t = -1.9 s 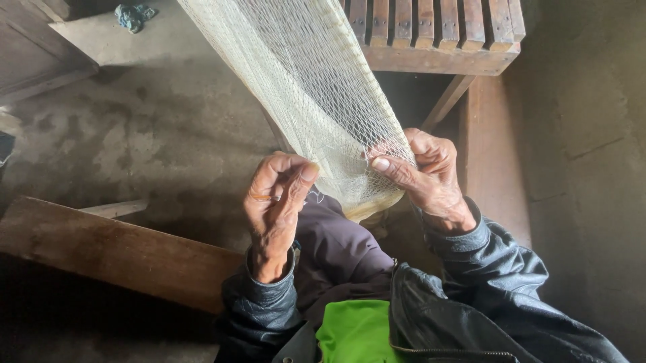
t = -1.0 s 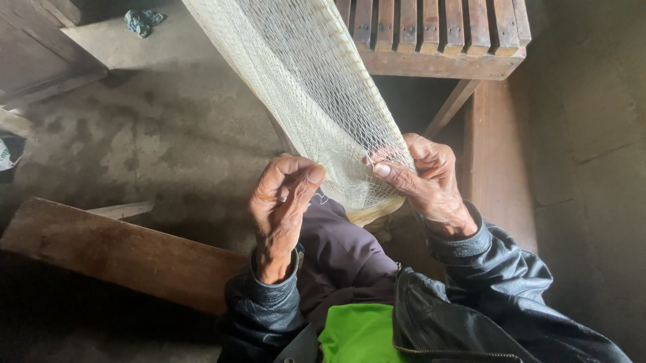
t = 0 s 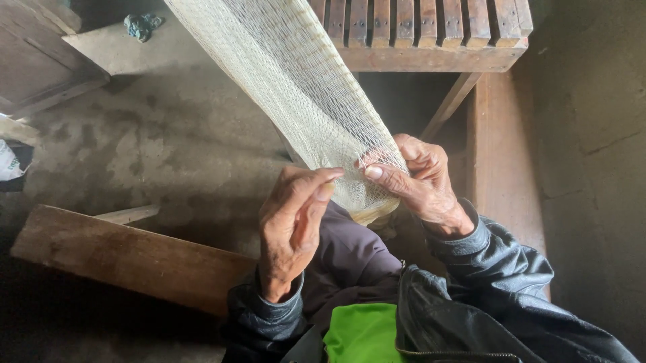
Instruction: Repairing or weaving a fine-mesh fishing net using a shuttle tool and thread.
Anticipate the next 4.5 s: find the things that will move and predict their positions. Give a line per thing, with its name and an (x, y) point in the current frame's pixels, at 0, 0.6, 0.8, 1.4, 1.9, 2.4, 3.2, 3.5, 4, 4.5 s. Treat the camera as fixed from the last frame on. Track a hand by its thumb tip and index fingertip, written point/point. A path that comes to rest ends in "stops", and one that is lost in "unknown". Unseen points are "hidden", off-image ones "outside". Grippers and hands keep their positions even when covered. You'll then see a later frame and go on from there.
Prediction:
white fine-mesh fishing net: (305, 98) (303, 94) (303, 95) (302, 93) (299, 92) (290, 96) (295, 96) (298, 95) (285, 84) (289, 78)
slim netting shuttle with white thread: (316, 192) (339, 174) (342, 174) (343, 170) (341, 173) (332, 182) (252, 285) (249, 274) (313, 246) hidden
left hand: (324, 185)/(340, 165) (347, 181)/(347, 156) (348, 179)/(350, 156) (347, 177)/(349, 155) (344, 179)/(347, 161) (354, 181)/(333, 158) (125, 361)/outside (216, 273)/(231, 270) (338, 241)/(357, 229) (377, 265)/(378, 257)
right hand: (360, 172)/(369, 168) (360, 173)/(369, 170) (360, 174)/(370, 170) (361, 175)/(370, 171) (359, 177)/(369, 173) (346, 189)/(356, 184) (352, 180)/(381, 194) (361, 177)/(380, 186) (357, 175)/(369, 177) (358, 166)/(368, 167)

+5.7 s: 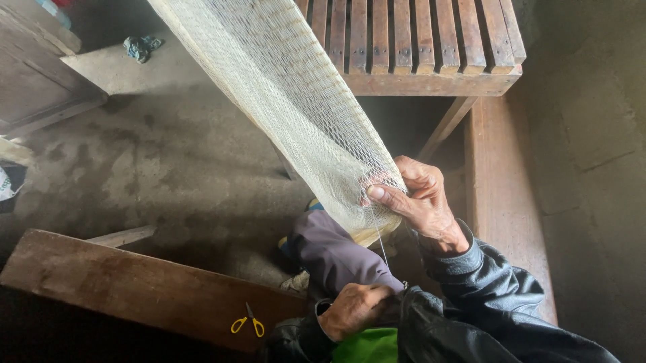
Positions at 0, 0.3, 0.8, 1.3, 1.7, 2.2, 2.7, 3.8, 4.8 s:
white fine-mesh fishing net: (301, 109) (300, 107) (299, 107) (291, 108) (286, 120) (299, 122) (291, 132) (304, 134) (306, 139)
slim netting shuttle with white thread: hidden hidden hidden hidden (311, 234) (292, 238) (272, 250) stops
left hand: (390, 304)/(388, 302) (390, 296)/(393, 295) (384, 296)/(383, 295) (352, 264)/(357, 274) (298, 216)/(306, 175) (303, 209)/(295, 202) (277, 220)/(272, 213) (278, 221)/(270, 215) (276, 221)/(271, 220)
right hand: (370, 191)/(372, 194) (371, 192)/(373, 189) (376, 196)/(381, 202) (372, 207)/(378, 209) (353, 213)/(357, 209) (360, 205)/(363, 204) (364, 194)/(362, 193) (377, 185)/(370, 186) (378, 181)/(371, 181)

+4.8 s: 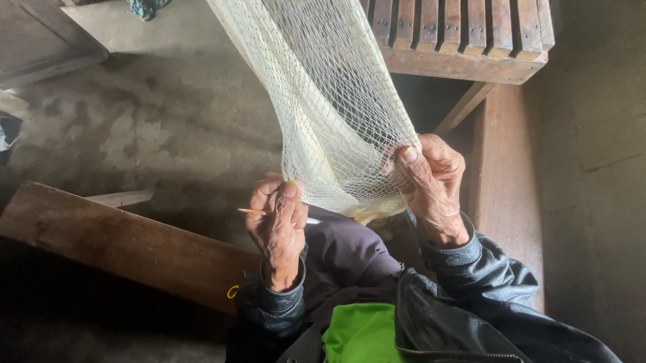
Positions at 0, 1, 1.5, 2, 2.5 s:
white fine-mesh fishing net: (331, 101) (329, 97) (327, 97) (315, 100) (306, 101)
slim netting shuttle with white thread: (280, 216) (285, 213) (282, 215) (272, 234) (242, 239)
left hand: (290, 186)/(286, 184) (299, 183)/(294, 181) (301, 189)/(297, 184) (295, 212)/(289, 205) (265, 210)/(258, 204)
right hand: (403, 151)/(395, 151) (407, 157)/(400, 157) (401, 159)/(394, 161) (393, 159)/(387, 159) (386, 158)/(381, 157)

